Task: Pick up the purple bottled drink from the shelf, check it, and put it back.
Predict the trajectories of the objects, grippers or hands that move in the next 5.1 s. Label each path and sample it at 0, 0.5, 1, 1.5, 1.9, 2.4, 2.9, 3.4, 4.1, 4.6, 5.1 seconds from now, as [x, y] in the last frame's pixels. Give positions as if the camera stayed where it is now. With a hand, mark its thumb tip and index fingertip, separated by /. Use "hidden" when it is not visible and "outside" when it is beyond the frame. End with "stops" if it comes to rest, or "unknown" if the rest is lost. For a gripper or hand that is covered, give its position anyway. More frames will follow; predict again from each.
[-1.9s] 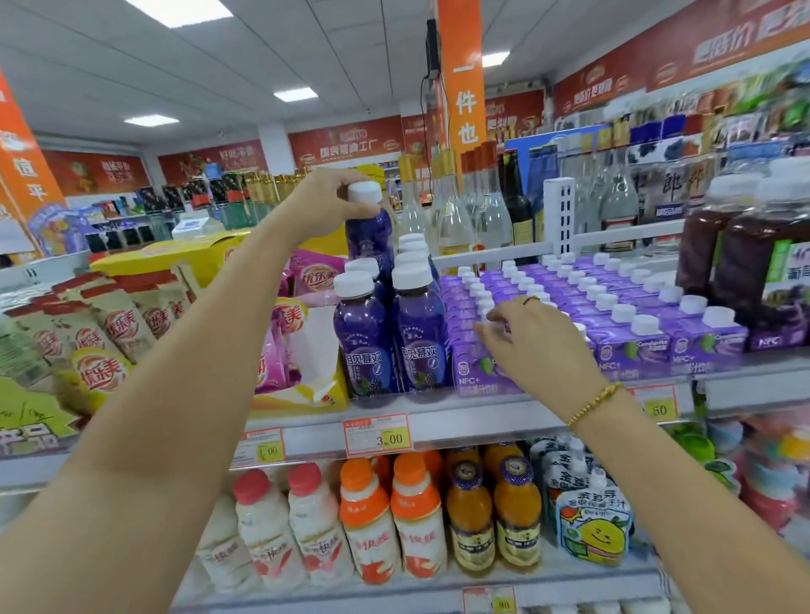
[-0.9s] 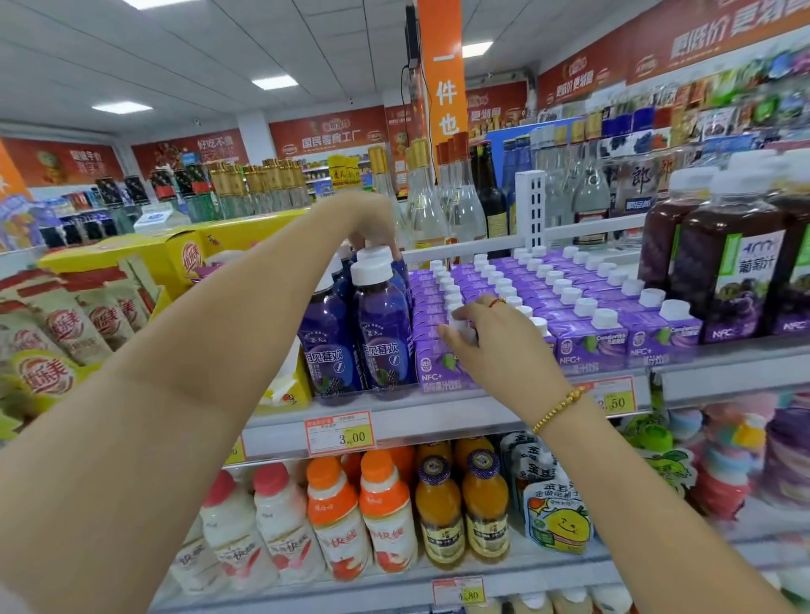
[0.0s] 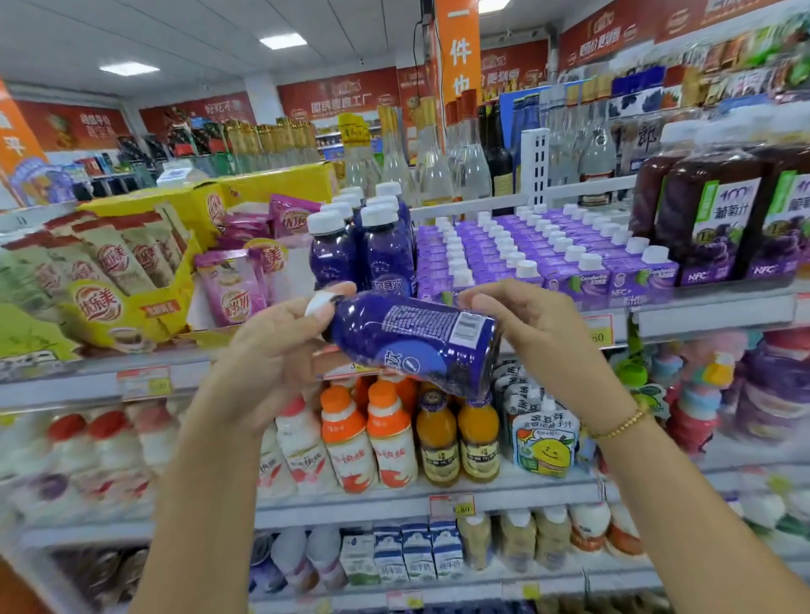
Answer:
purple bottle with white cap: [408, 338] [393, 446] [413, 460] [419, 451] [428, 450] [433, 427] [438, 300] [420, 118] [394, 193] hidden hidden
left hand: [343, 305]/[359, 294] [326, 441]/[356, 439] [353, 469]/[361, 414] [359, 441]/[361, 406] [373, 450]/[402, 448] [371, 437]/[399, 434] [379, 262]/[381, 258] [393, 68]/[381, 52] [402, 199]/[374, 183] [371, 185]/[357, 179] [355, 171]/[339, 175]
right hand: [472, 296]/[458, 298] [435, 476]/[415, 396] [461, 447]/[458, 437] [457, 497]/[459, 420] [428, 494]/[449, 408] [436, 449]/[446, 387] [505, 291]/[471, 321] [482, 231]/[488, 251] [453, 246]/[465, 258] [452, 246]/[467, 266] [452, 247]/[460, 256]

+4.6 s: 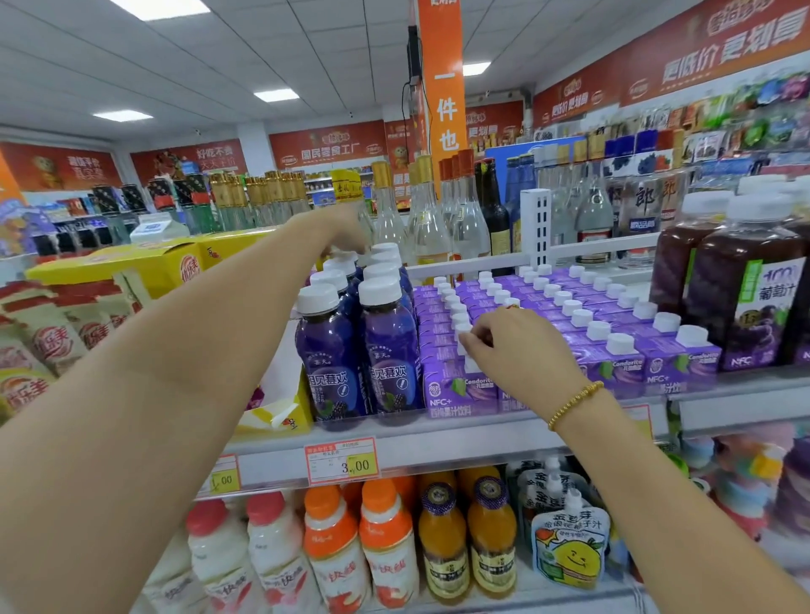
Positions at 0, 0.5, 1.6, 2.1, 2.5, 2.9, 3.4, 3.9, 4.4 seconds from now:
purple bottle with white cap: hidden [343, 255] [397, 517] outside outside [464, 612] [460, 605] [433, 477] [320, 192]
left hand: [367, 248]/[351, 241] [350, 233]/[332, 238] [285, 495]/[333, 490] outside/[381, 536] [380, 594]/[394, 544] [383, 599]/[409, 576] [388, 613]/[414, 585] [348, 443]/[351, 414] [267, 174]/[238, 157]
right hand: [462, 323]/[479, 344] [462, 324]/[470, 332] [475, 588]/[467, 464] outside/[528, 600] outside/[508, 589] outside/[497, 566] outside/[501, 546] [504, 509]/[486, 463] [473, 341]/[481, 325]

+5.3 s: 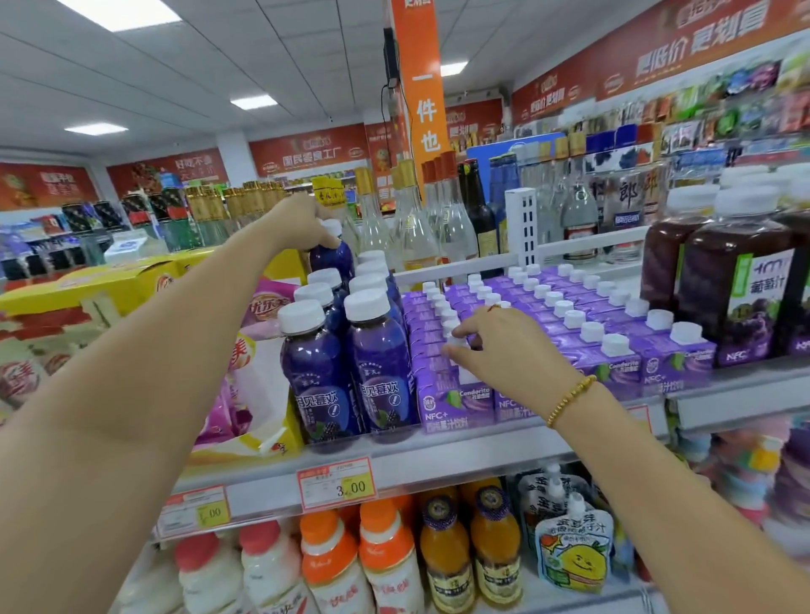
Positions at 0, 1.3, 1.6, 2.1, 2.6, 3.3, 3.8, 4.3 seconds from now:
purple bottle with white cap: hidden [355, 190] [392, 243] [388, 520] outside outside outside outside
left hand: [338, 244]/[329, 228] [312, 149]/[311, 163] [311, 206]/[325, 216] [282, 532]/[322, 519] outside/[376, 587] outside/[393, 600] outside/[384, 577] outside
right hand: [439, 336]/[452, 331] [443, 337]/[454, 334] [446, 346]/[453, 339] outside/[513, 451] outside/[536, 600] outside/[536, 610] outside/[532, 582] outside/[487, 593]

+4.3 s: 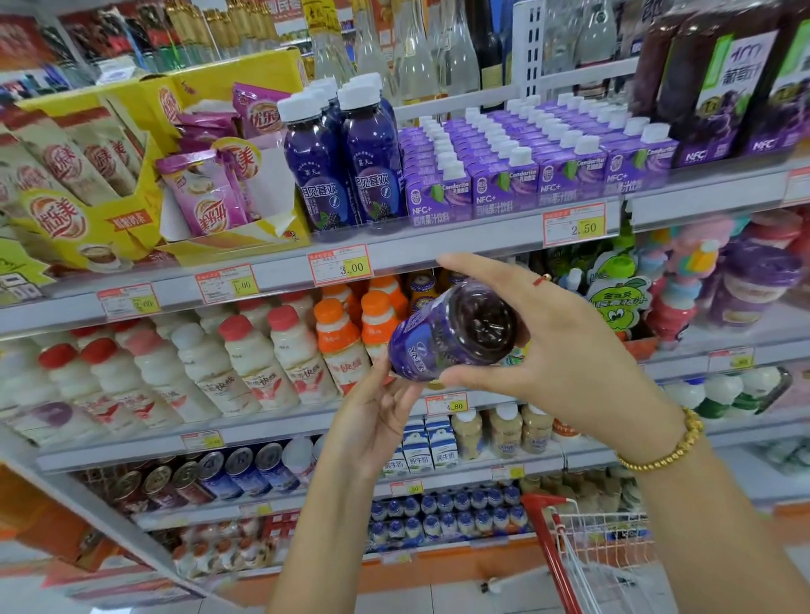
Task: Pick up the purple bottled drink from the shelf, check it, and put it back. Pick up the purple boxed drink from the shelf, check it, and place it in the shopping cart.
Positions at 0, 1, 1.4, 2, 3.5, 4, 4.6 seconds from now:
purple bottle with white cap: [449, 333] [455, 22] [405, 3] [381, 85] hidden hidden hidden
small purple juice carton: [439, 197] [439, 197] [439, 197] [439, 197] [439, 197] [452, 192] [498, 259]
left hand: [389, 351]/[416, 340] outside outside [387, 87]/[372, 71] [467, 193]/[452, 150] [455, 192]/[448, 149] [512, 277]/[492, 211]
right hand: [440, 377]/[438, 255] [462, 104]/[509, 45] [479, 141]/[490, 135] [478, 148]/[485, 138] [516, 193]/[527, 138] [521, 193]/[529, 133] [501, 289]/[506, 204]

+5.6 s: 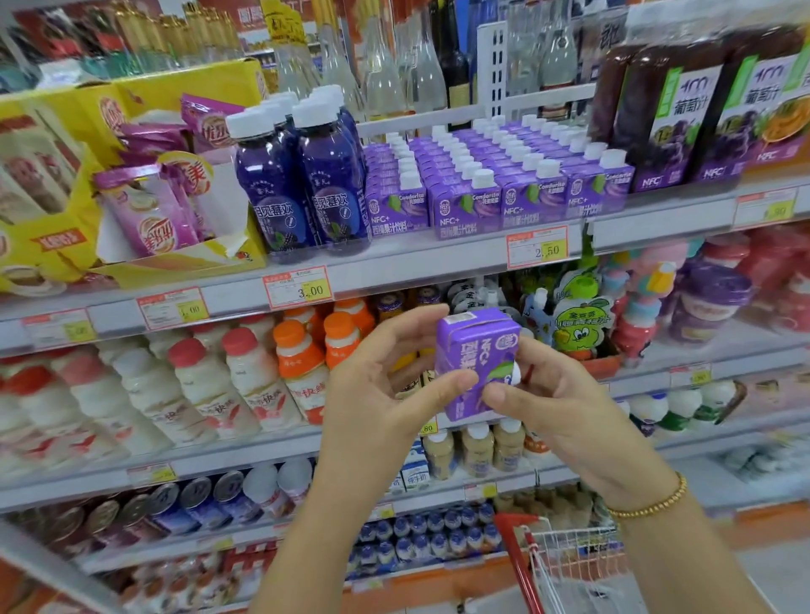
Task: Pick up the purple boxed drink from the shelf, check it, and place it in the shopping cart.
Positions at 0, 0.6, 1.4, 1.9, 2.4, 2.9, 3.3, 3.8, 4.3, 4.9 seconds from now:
small purple juice carton: [477, 362] [458, 336] [436, 312] [417, 175] [386, 172] [394, 212] stops
small purple juice carton: [397, 208] [397, 208] [397, 208] [397, 208] [397, 208] [397, 208] [383, 187] [389, 171] [435, 292] [422, 307]
left hand: [477, 373]/[451, 306] [435, 343]/[446, 326] [399, 290]/[428, 307] [379, 275]/[366, 231] [374, 278]/[366, 231] [371, 278]/[365, 234] [371, 277]/[364, 231] [356, 224]/[367, 226] [410, 304]/[417, 278] [384, 310]/[403, 318]
right hand: [485, 393]/[463, 346] [476, 355]/[468, 320] [460, 322]/[451, 281] [431, 165]/[439, 184] [399, 180]/[405, 152] [398, 171]/[419, 182] [395, 178]/[406, 179] [418, 154]/[424, 143] [456, 309]/[443, 270] [434, 319]/[428, 312]

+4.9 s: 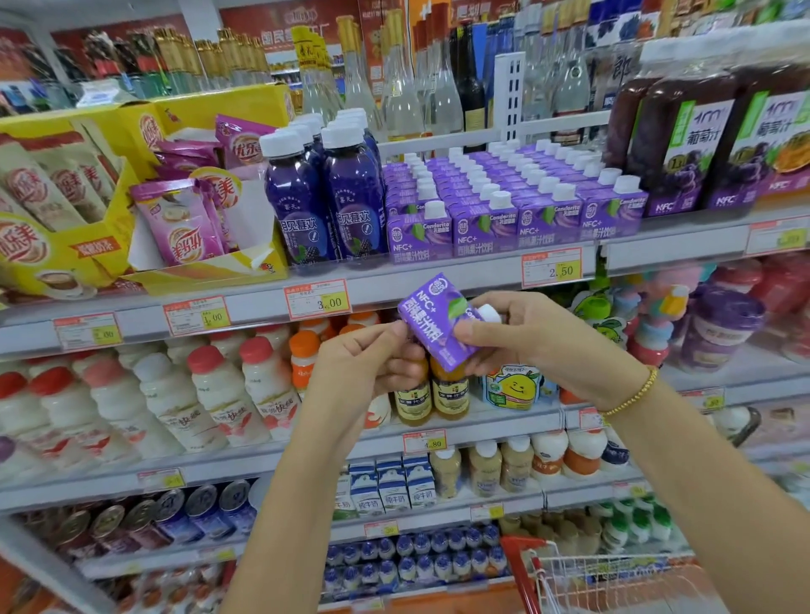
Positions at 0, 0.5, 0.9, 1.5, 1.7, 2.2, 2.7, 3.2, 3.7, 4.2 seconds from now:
small purple juice carton: [443, 322] [429, 338] [426, 325] [430, 280] [423, 223] [409, 183] [411, 207] stops
small purple juice carton: hidden hidden hidden hidden hidden hidden [406, 198] [410, 194] [462, 208] [565, 324]
left hand: [404, 324]/[421, 332] [413, 354]/[439, 341] [434, 357]/[410, 313] [402, 275]/[416, 278] [377, 217]/[405, 235] [414, 268]/[404, 216] [414, 265]/[402, 214] [421, 245]/[401, 202] [441, 217]/[430, 225] [557, 334]/[550, 328]
right hand: [453, 334]/[445, 328] [462, 326]/[449, 289] [455, 345]/[446, 291] [467, 291]/[438, 264] [454, 231]/[443, 194] [416, 183]/[415, 157] [420, 191]/[421, 196] [418, 184]/[423, 186] [492, 193]/[482, 180] [582, 331]/[566, 300]

